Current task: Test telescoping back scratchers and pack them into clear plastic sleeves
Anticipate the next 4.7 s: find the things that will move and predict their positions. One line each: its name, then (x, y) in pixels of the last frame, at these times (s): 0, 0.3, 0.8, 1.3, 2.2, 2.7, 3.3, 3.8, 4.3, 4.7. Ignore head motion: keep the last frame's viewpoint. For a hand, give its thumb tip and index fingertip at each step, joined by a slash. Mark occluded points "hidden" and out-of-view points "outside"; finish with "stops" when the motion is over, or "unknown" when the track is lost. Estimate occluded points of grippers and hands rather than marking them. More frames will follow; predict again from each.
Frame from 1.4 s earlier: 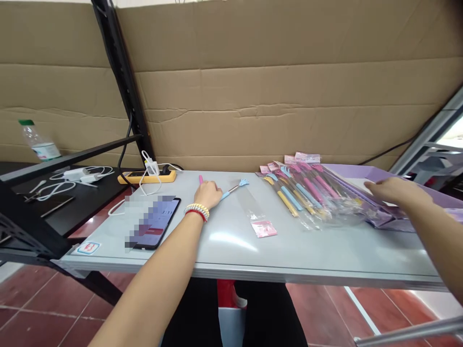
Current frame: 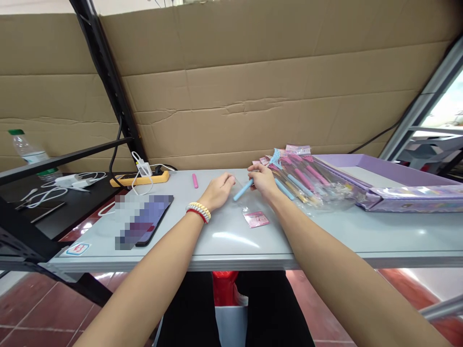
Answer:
blue telescoping back scratcher: (256, 177) (258, 184) (258, 187) (262, 186) (271, 172) (246, 192) (254, 174) (251, 168) (237, 163) (232, 171)
clear plastic sleeve with pink header: (243, 200) (244, 201) (226, 217) (224, 214) (226, 149) (220, 177) (225, 190) (238, 192) stops
left hand: (233, 177)/(238, 182) (244, 201)/(243, 194) (238, 202)/(236, 194) (239, 212)/(238, 195) (225, 172)/(222, 185) (221, 176)/(224, 175) (231, 186)/(222, 176) (233, 172)/(231, 188) (221, 168)/(214, 170) (219, 172)/(215, 174)
right hand: (247, 176)/(246, 171) (247, 181)/(245, 182) (241, 190)/(247, 180) (245, 185)/(249, 183) (266, 163)/(260, 167) (239, 191)/(236, 193) (245, 166)/(248, 155) (252, 157)/(254, 163) (265, 152)/(264, 159) (255, 159)/(259, 165)

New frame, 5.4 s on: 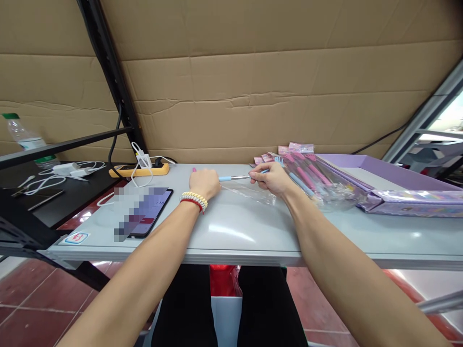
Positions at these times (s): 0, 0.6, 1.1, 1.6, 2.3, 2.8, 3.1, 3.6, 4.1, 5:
blue telescoping back scratcher: (232, 178) (234, 177) (228, 165) (220, 157) (243, 158) (230, 158) (231, 158) (237, 158) (224, 158) (228, 164)
left hand: (215, 184)/(214, 184) (216, 180)/(216, 182) (235, 166)/(231, 169) (198, 149)/(196, 155) (166, 150)/(167, 152) (160, 155)/(162, 156) (162, 156)/(162, 155) (162, 155)/(163, 156) (195, 152)/(190, 155) (233, 158)/(228, 160)
right hand: (248, 175)/(253, 178) (244, 175)/(245, 174) (245, 167)/(249, 164) (265, 154)/(271, 154) (346, 163)/(360, 161) (368, 159)/(342, 152) (366, 157)/(341, 154) (365, 164)/(348, 154) (295, 158)/(295, 155) (249, 165)/(254, 163)

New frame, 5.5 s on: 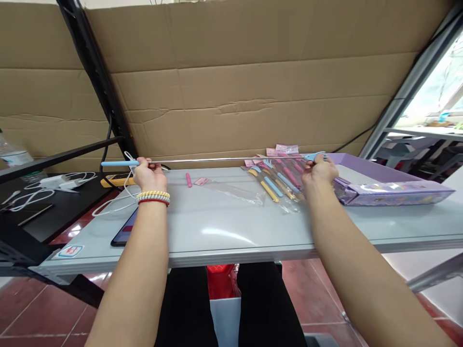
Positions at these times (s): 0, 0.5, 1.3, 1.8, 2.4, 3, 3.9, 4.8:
blue telescoping back scratcher: (214, 160) (219, 162) (219, 165) (219, 168) (226, 169) (229, 167) (229, 162) (225, 166)
left hand: (145, 157)/(141, 158) (148, 163)/(146, 160) (145, 157)/(147, 162) (220, 163)/(217, 167) (216, 160)/(216, 162) (221, 170)/(220, 162) (148, 157)/(150, 163) (148, 167)/(146, 166)
right hand: (319, 154)/(326, 156) (334, 154)/(313, 157) (347, 161)/(323, 153) (257, 160)/(246, 161) (251, 160)/(248, 167) (248, 165)/(246, 162) (325, 156)/(325, 156) (335, 158)/(322, 157)

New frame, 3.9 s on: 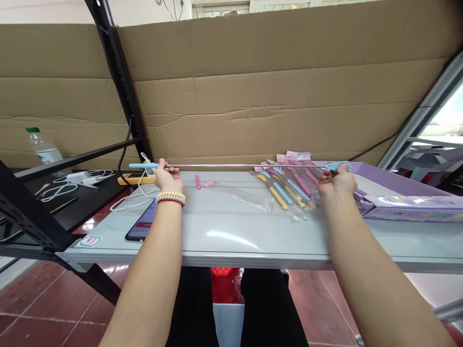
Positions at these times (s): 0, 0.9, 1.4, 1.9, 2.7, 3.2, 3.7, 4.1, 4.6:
blue telescoping back scratcher: (237, 166) (233, 170) (236, 171) (234, 176) (228, 189) (262, 156) (252, 168) (271, 168) (253, 187)
left hand: (162, 158)/(163, 164) (160, 168)/(159, 166) (156, 163)/(158, 166) unknown
right hand: (337, 164)/(338, 164) (348, 167)/(335, 166) (349, 170)/(343, 168) (346, 173)/(349, 174) (247, 179)/(246, 195) (291, 158)/(284, 165) (271, 147)/(265, 159) (262, 159)/(265, 173) (244, 198)/(259, 199)

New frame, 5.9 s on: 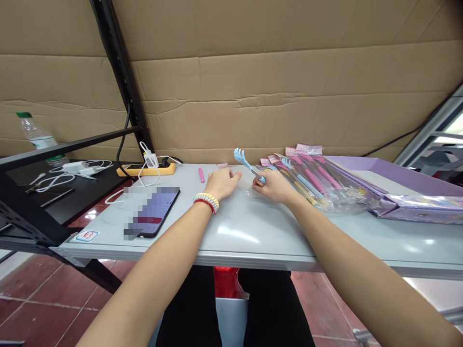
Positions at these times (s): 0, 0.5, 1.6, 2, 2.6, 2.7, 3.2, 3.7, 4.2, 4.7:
blue telescoping back scratcher: (257, 173) (260, 171) (254, 175) (255, 172) (254, 181) (251, 188) (250, 188) (248, 187) (246, 184) (244, 180)
clear plastic sleeve with pink header: (239, 180) (244, 174) (247, 173) (248, 173) (240, 175) (236, 174) (221, 163) (196, 154) (199, 152) (205, 152)
left hand: (240, 172)/(234, 178) (249, 183)/(248, 174) stops
right hand: (256, 187)/(262, 187) (254, 180)/(263, 183) (253, 183)/(258, 184) (256, 180)/(259, 182) (250, 183)/(257, 188) (247, 186)/(252, 191) (240, 189)/(255, 192) (241, 191)/(251, 188) (241, 185)/(247, 190) (242, 190)/(247, 185)

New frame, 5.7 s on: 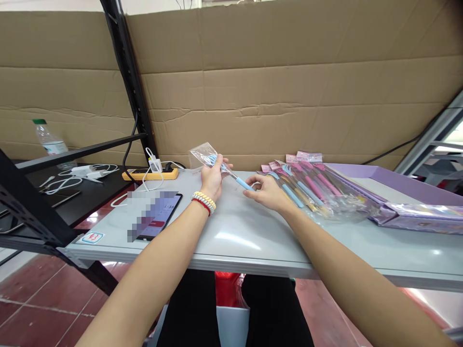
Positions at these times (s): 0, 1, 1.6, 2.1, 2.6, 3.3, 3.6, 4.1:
blue telescoping back scratcher: (234, 175) (219, 171) (228, 163) (234, 172) (234, 178) (230, 166) (228, 161) (232, 177)
clear plastic sleeve with pink header: (214, 162) (210, 163) (226, 160) (232, 170) (233, 176) (228, 164) (226, 160) (230, 175)
left hand: (223, 151)/(221, 159) (218, 151)/(216, 157) (248, 164)/(242, 172) (246, 171)/(243, 182) (242, 175)/(240, 181) (249, 174)/(244, 177) (252, 175)/(245, 176) (250, 198)/(245, 193)
right hand: (243, 192)/(246, 188) (241, 199)/(241, 197) (239, 191)/(257, 191) (240, 198)/(250, 194) (241, 207)/(244, 189) (244, 185)/(250, 188) (244, 186)/(252, 190) (242, 202)/(255, 202)

